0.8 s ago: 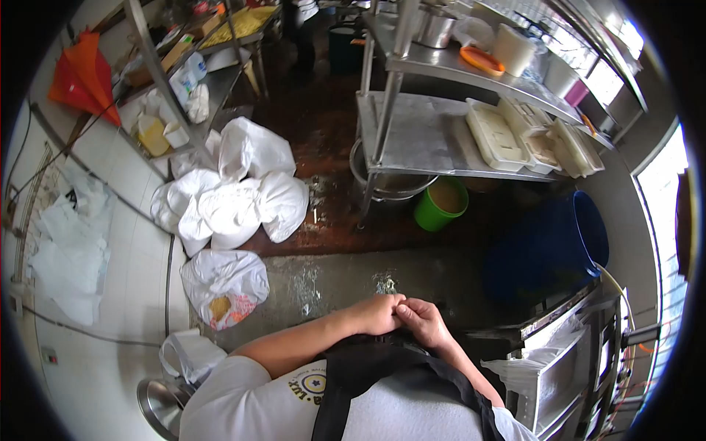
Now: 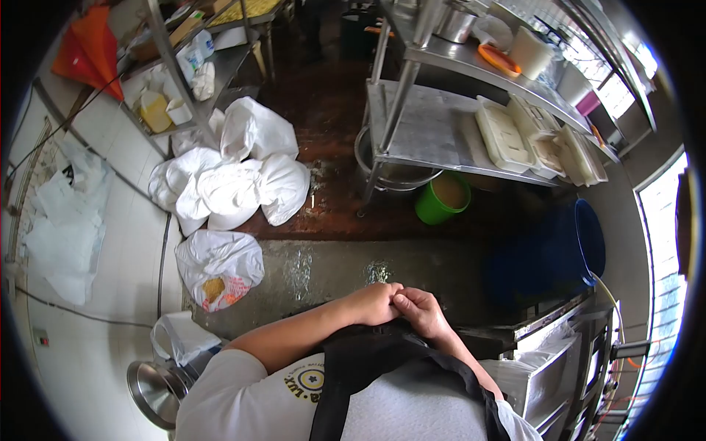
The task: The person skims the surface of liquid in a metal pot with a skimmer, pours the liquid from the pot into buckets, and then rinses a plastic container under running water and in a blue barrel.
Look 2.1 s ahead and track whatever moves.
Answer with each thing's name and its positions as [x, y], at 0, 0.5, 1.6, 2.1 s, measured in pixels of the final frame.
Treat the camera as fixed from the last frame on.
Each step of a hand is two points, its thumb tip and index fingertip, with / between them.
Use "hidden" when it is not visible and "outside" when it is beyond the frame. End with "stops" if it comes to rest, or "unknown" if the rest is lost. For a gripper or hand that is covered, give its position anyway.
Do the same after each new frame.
left hand: [401, 308]/[402, 296] [407, 309]/[410, 299] [390, 304]/[389, 282] [352, 277]/[344, 272]
right hand: [398, 298]/[391, 301] [406, 298]/[396, 300] [394, 301]/[397, 289] [421, 283]/[427, 280]

